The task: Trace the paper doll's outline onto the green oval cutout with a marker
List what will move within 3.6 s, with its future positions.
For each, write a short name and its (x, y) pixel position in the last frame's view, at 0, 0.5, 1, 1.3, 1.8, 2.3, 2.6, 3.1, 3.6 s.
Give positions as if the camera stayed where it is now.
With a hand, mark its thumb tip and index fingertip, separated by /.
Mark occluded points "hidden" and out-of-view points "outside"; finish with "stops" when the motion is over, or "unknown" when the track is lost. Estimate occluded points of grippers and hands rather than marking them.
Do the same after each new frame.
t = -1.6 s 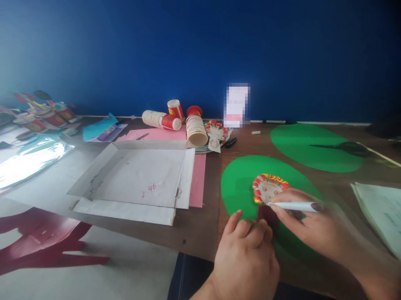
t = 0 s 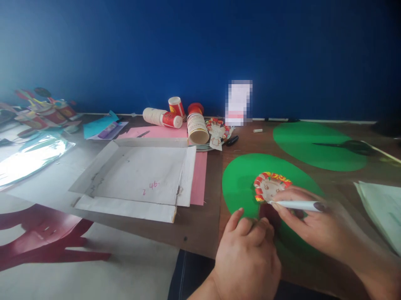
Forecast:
white marker: (297, 205) (296, 203) (357, 192) (315, 189) (298, 191) (300, 190) (308, 192) (311, 193) (311, 193)
paper doll with red and yellow headdress: (270, 197) (270, 197) (275, 203) (274, 202) (273, 202) (272, 201) (277, 201) stops
left hand: (275, 241)/(278, 228) (275, 242)/(279, 229) (270, 240)/(281, 229) (271, 241)/(284, 232) (272, 243)/(283, 230) (274, 256)/(278, 253) (274, 251)/(275, 250) stops
right hand: (277, 203)/(274, 203) (277, 203)/(273, 203) (324, 178)/(310, 172) (291, 183)/(296, 173) (280, 188)/(282, 180) (283, 188)/(284, 179) (289, 186)/(289, 177) stops

